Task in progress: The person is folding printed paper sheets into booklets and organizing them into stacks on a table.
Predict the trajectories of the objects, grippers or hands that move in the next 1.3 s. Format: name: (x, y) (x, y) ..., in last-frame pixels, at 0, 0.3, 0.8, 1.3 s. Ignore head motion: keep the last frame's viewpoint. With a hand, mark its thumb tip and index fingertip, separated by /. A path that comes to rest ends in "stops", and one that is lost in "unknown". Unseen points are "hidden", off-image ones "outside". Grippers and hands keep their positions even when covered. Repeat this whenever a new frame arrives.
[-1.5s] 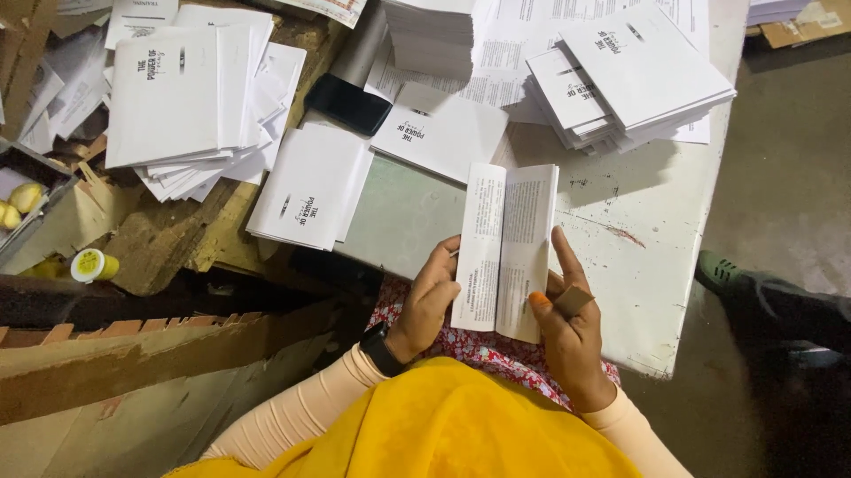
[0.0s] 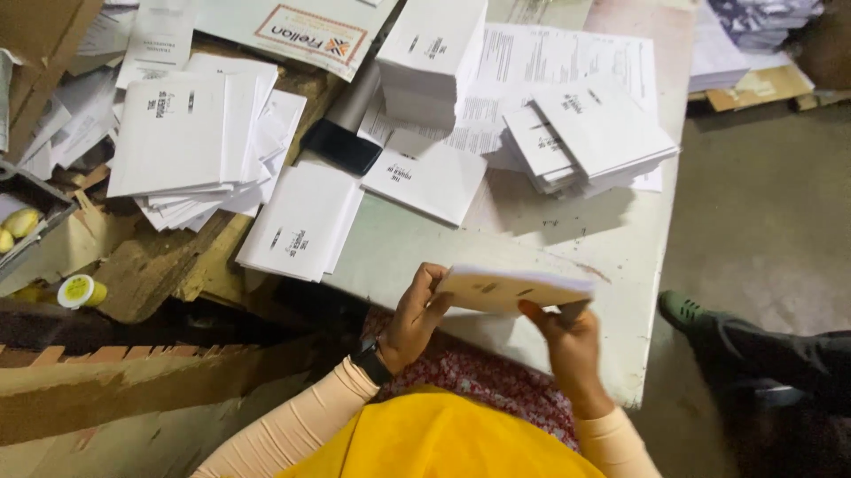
white printed booklet: (516, 289) (490, 291) (487, 279) (473, 308)
flat brown folding tool: (573, 312) (548, 318) (542, 308) (541, 304)
left hand: (449, 295)/(453, 281) (451, 298)/(458, 277) (449, 282)/(448, 267) (431, 301)/(441, 292)
right hand: (524, 308)/(530, 289) (514, 312)/(513, 298) (507, 312)/(514, 293) (511, 322)/(506, 314)

